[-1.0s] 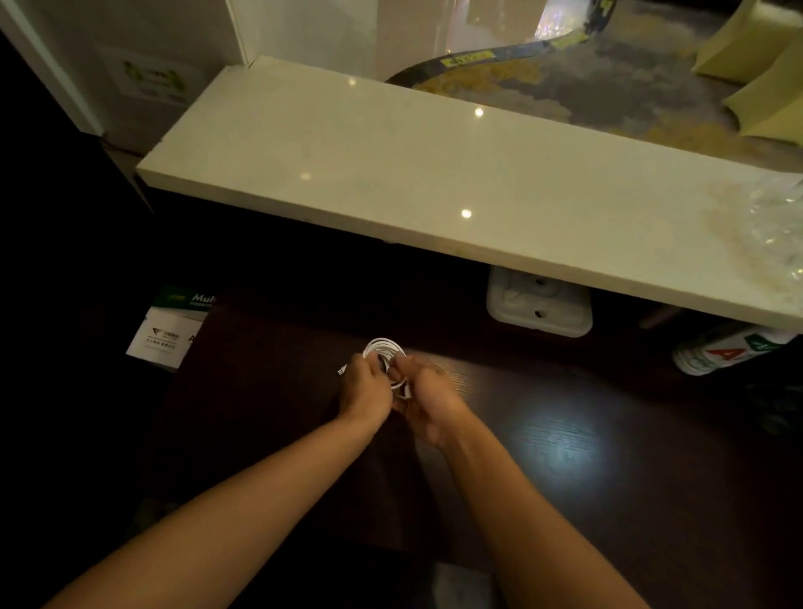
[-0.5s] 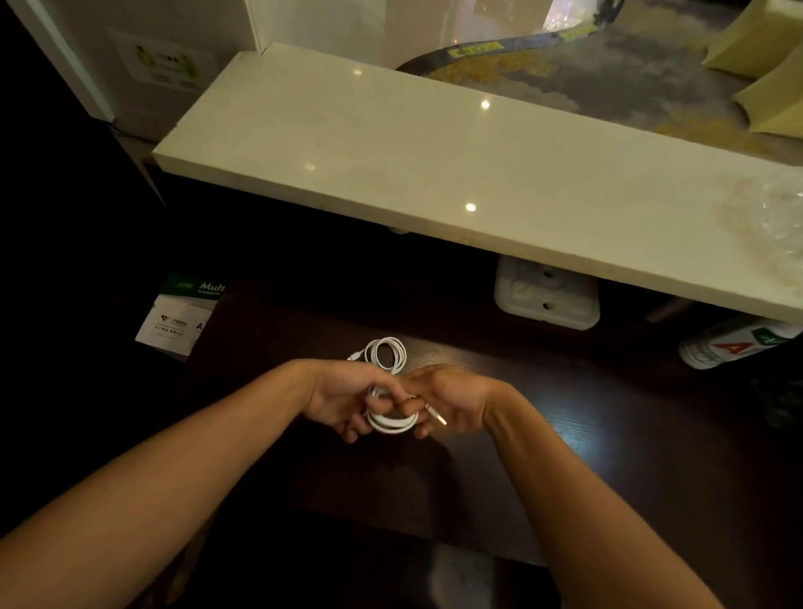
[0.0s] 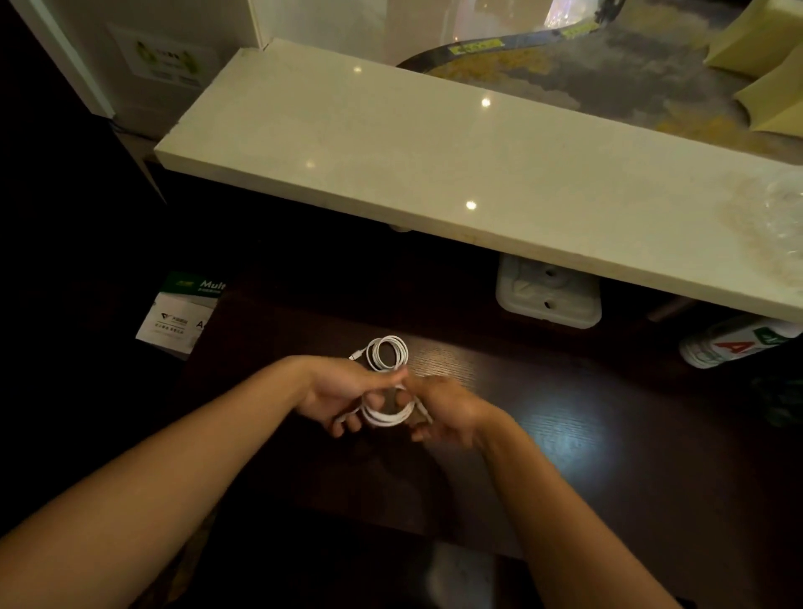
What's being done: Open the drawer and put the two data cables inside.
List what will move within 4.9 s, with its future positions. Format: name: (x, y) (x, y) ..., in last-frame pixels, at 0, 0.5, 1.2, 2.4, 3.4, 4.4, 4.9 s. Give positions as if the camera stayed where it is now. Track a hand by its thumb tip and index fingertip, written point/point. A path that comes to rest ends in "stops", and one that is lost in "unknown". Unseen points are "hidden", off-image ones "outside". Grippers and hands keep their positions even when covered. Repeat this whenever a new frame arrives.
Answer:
coiled white data cable: (388, 406) (400, 367) (388, 356) (390, 376) outside (383, 565) (378, 538)
coiled white data cable: (386, 353) (386, 353) (386, 353) (390, 371) outside (383, 565) (378, 538)
left hand: (409, 364)/(376, 400) (382, 336)/(396, 355) (377, 348)/(374, 341) (380, 368)/(383, 359) outside (387, 544)/(388, 572) (379, 539)/(377, 537)
right hand: (399, 368)/(393, 404) (419, 352)/(398, 356) (399, 352)/(391, 355) (395, 372)/(391, 370) outside (398, 545)/(371, 570) (396, 564)/(395, 555)

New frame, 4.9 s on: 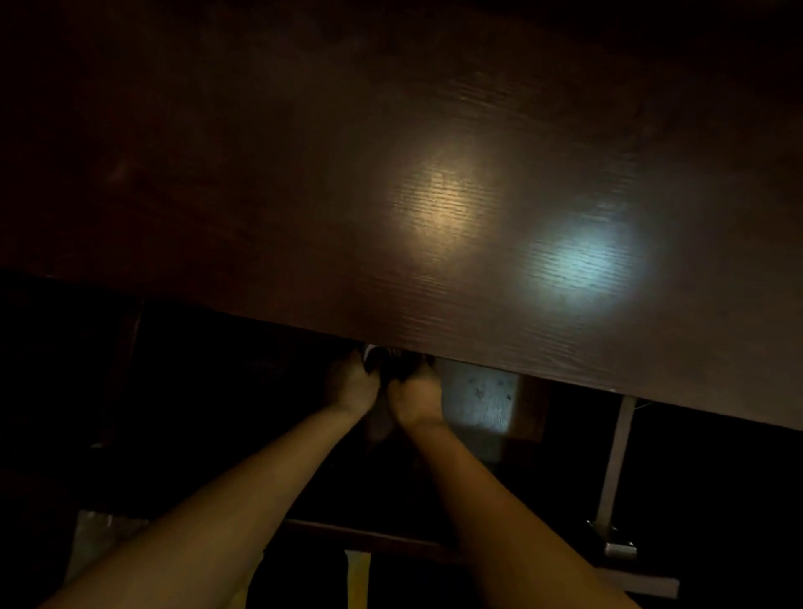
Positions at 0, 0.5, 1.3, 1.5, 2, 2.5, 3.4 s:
dark wooden drawer: (370, 439) (370, 439) (370, 439) (370, 439) (370, 439) (363, 415) (382, 340)
left hand: (374, 357)/(373, 355) (346, 393)/(334, 376) outside outside outside/(282, 605) (320, 550)/(334, 483) (316, 378)/(322, 309)
right hand: (397, 383)/(396, 374) (421, 410)/(426, 380) outside outside outside (345, 550)/(369, 483) (415, 405)/(435, 333)

